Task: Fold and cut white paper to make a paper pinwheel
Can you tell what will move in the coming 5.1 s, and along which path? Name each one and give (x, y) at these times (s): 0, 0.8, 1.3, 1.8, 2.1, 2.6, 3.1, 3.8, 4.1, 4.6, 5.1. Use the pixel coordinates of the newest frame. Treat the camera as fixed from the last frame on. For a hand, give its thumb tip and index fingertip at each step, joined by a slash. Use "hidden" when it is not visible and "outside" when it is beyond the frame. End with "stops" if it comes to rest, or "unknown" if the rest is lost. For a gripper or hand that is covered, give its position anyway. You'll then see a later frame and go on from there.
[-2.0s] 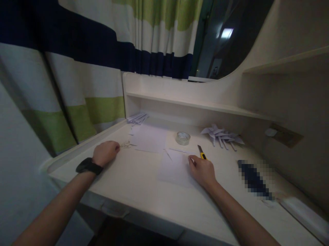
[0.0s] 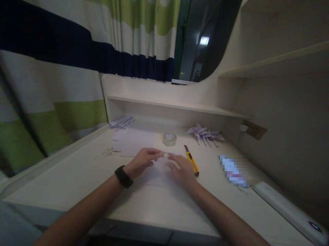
white paper square with diagonal cuts: (159, 172) (159, 172) (159, 172) (159, 172) (159, 172) (159, 172) (159, 172) (159, 172) (159, 172) (166, 173) (167, 167)
wooden toothpick: hidden (172, 159) (171, 159) hidden hidden hidden hidden (171, 159) (175, 154) (179, 154) hidden
small white paper piece: (166, 155) (173, 159) (171, 158) (172, 161) (174, 160) (174, 161) (174, 163) hidden hidden hidden hidden
left hand: (163, 154)/(164, 156) (173, 157)/(169, 163) (171, 155)/(169, 163) (170, 158)/(169, 162) (171, 159)/(170, 163) (171, 156)/(171, 165) (172, 160)/(172, 165) (171, 158)/(169, 165) (166, 154)/(165, 157) (171, 166)/(174, 156) (166, 152)/(164, 152)
right hand: (169, 163)/(167, 156) (175, 161)/(171, 160) (176, 161)/(171, 159) (173, 163)/(170, 161) (173, 163)/(173, 163) (175, 163)/(172, 162) (173, 164)/(172, 164) (174, 163)/(171, 161) (178, 157)/(177, 157) (181, 155)/(182, 155) (174, 166)/(175, 166)

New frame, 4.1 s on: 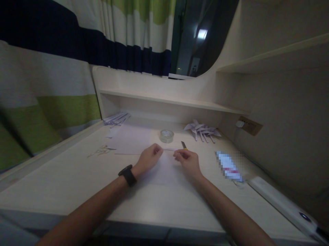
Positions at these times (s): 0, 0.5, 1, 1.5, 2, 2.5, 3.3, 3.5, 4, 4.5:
white paper square with diagonal cuts: (163, 169) (162, 170) (162, 166) (167, 168) (170, 168) stops
left hand: (163, 150)/(162, 153) (169, 162)/(172, 152) (163, 149)/(161, 149) (173, 169)/(173, 163) (169, 163)/(171, 163) (170, 156)/(168, 162) (171, 156)/(170, 162) (172, 157)/(170, 163) (171, 157)/(169, 164) (170, 159)/(169, 165)
right hand: (175, 154)/(174, 154) (178, 152)/(179, 152) (172, 163)/(173, 163) (174, 160)/(175, 159) (176, 159)/(177, 159) (176, 154)/(177, 154) (176, 157)/(173, 156) (177, 158)/(173, 156) (177, 161)/(175, 161) (176, 161)/(175, 163)

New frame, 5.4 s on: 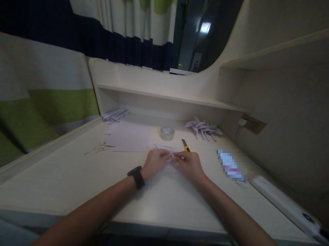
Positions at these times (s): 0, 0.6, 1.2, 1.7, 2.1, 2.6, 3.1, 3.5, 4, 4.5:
left hand: (170, 155)/(172, 159) (171, 157)/(174, 160) (175, 157)/(174, 159) (169, 152)/(171, 152) (173, 157)/(178, 150) (170, 150)/(174, 151) (167, 162)/(169, 161) stops
right hand: (174, 157)/(172, 155) (172, 156)/(172, 152) (174, 156)/(174, 156) (175, 160)/(175, 156) (177, 169)/(174, 166) (179, 169)/(177, 165) (174, 170)/(173, 166) (173, 168)/(173, 164) (171, 167)/(172, 164) (169, 166)/(170, 161)

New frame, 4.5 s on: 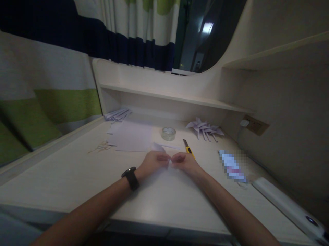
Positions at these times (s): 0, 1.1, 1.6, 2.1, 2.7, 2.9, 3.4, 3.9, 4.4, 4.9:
white paper square with diagonal cuts: (168, 164) (168, 161) (168, 161) (169, 161) (169, 162) (169, 161) (169, 163) (163, 163) (165, 160) (162, 158)
left hand: (168, 163)/(170, 160) (166, 158)/(167, 152) (166, 158)/(167, 152) (168, 159)/(168, 153) (169, 160)/(168, 154) (170, 161)/(168, 154) (172, 162)/(170, 152) (167, 164)/(167, 154) (162, 165)/(162, 160) (157, 151)/(155, 144)
right hand: (171, 166)/(172, 161) (172, 162)/(172, 160) (172, 161)/(172, 161) (172, 161)/(172, 159) (171, 162)/(173, 159) (171, 162)/(173, 158) (170, 161)/(174, 157) (176, 154)/(176, 153) (171, 165)/(168, 165) (171, 163)/(168, 163)

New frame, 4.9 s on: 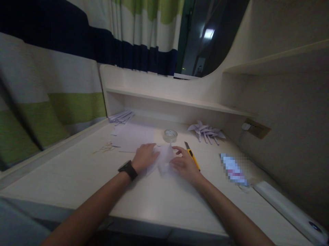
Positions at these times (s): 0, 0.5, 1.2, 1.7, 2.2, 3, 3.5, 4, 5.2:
white paper square with diagonal cuts: (164, 160) (163, 165) (166, 167) (168, 167) (169, 166) (173, 160) stops
right hand: (172, 164)/(170, 165) (173, 166)/(170, 168) (173, 174)/(170, 171) (173, 175)/(170, 171) (174, 172)/(173, 171) (175, 168)/(172, 165) (176, 166)/(179, 161) stops

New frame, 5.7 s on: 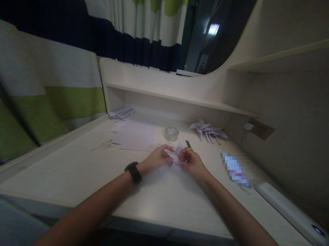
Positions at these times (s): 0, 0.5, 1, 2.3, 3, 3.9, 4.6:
white paper square with diagonal cuts: (174, 158) (174, 158) (170, 153) (172, 153) (174, 152) (178, 152) (179, 149)
left hand: (175, 161)/(174, 153) (173, 161)/(172, 150) (164, 145)/(159, 146) (166, 149)/(166, 147) (171, 142)/(171, 144) (176, 152)/(176, 144) (174, 152)/(177, 141)
right hand: (175, 162)/(181, 158) (175, 165)/(180, 159) (182, 155)/(183, 148) (180, 165)/(179, 162) (180, 161)/(179, 164) (180, 160)/(181, 160) (181, 159)/(178, 160)

